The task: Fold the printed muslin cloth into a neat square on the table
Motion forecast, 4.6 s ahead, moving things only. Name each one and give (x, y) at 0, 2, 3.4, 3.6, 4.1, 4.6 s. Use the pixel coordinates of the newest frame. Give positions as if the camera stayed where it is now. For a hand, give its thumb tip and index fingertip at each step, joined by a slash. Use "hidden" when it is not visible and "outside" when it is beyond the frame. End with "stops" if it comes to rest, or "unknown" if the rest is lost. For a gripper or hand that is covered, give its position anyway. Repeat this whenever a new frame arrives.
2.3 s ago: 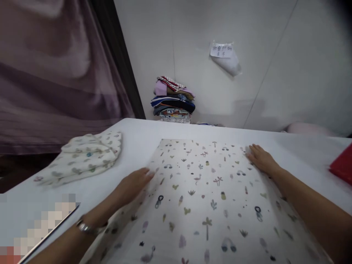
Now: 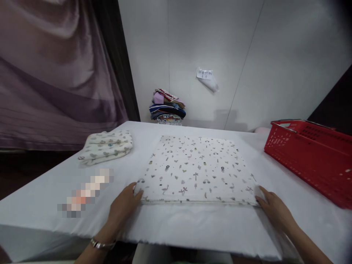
left hand: (140, 190)/(135, 184) (144, 185)/(135, 183) (191, 197)/(190, 198) (191, 200)/(192, 194) (190, 200)/(191, 199) (189, 200)/(190, 199)
right hand: (258, 195)/(260, 187) (266, 195)/(267, 186) (237, 203)/(233, 201) (237, 203)/(232, 200) (245, 195)/(240, 195) (252, 180)/(254, 179)

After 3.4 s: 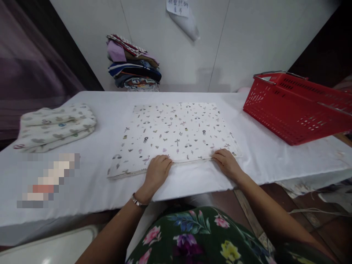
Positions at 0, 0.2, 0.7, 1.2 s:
right hand: (214, 159)/(210, 158) (214, 159)/(210, 158) (221, 151)/(217, 152) (228, 138)/(230, 137)

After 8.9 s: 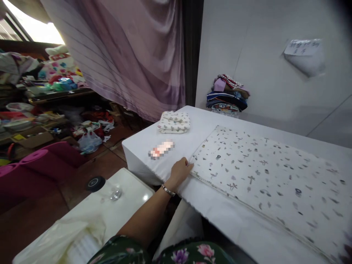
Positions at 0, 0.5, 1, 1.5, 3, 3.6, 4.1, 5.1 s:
white printed muslin cloth: (265, 173) (265, 171) (263, 171) (260, 172) (255, 169) (260, 171) (264, 174) (267, 177)
left hand: (192, 165)/(187, 167) (192, 164)/(188, 162) (190, 171)/(189, 161) (187, 170)/(189, 162) (185, 168)/(186, 162) (185, 168)/(187, 165) (201, 178)/(203, 177) (204, 180)/(205, 179)

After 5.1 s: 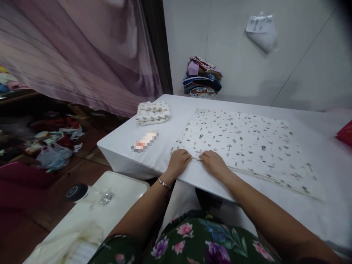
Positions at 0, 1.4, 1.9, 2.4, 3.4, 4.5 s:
white printed muslin cloth: (240, 142) (238, 142) (238, 142) (238, 141) (234, 138) (234, 138)
left hand: (191, 158)/(192, 158) (207, 161)/(207, 162) (207, 162)/(207, 163) (207, 162)/(207, 161) (211, 162)/(212, 162) (211, 161)/(211, 161)
right hand: (203, 160)/(200, 160) (218, 164)/(215, 163) (218, 164)/(215, 164) (217, 164)/(214, 163) (253, 173)/(246, 169) (246, 168)/(245, 169)

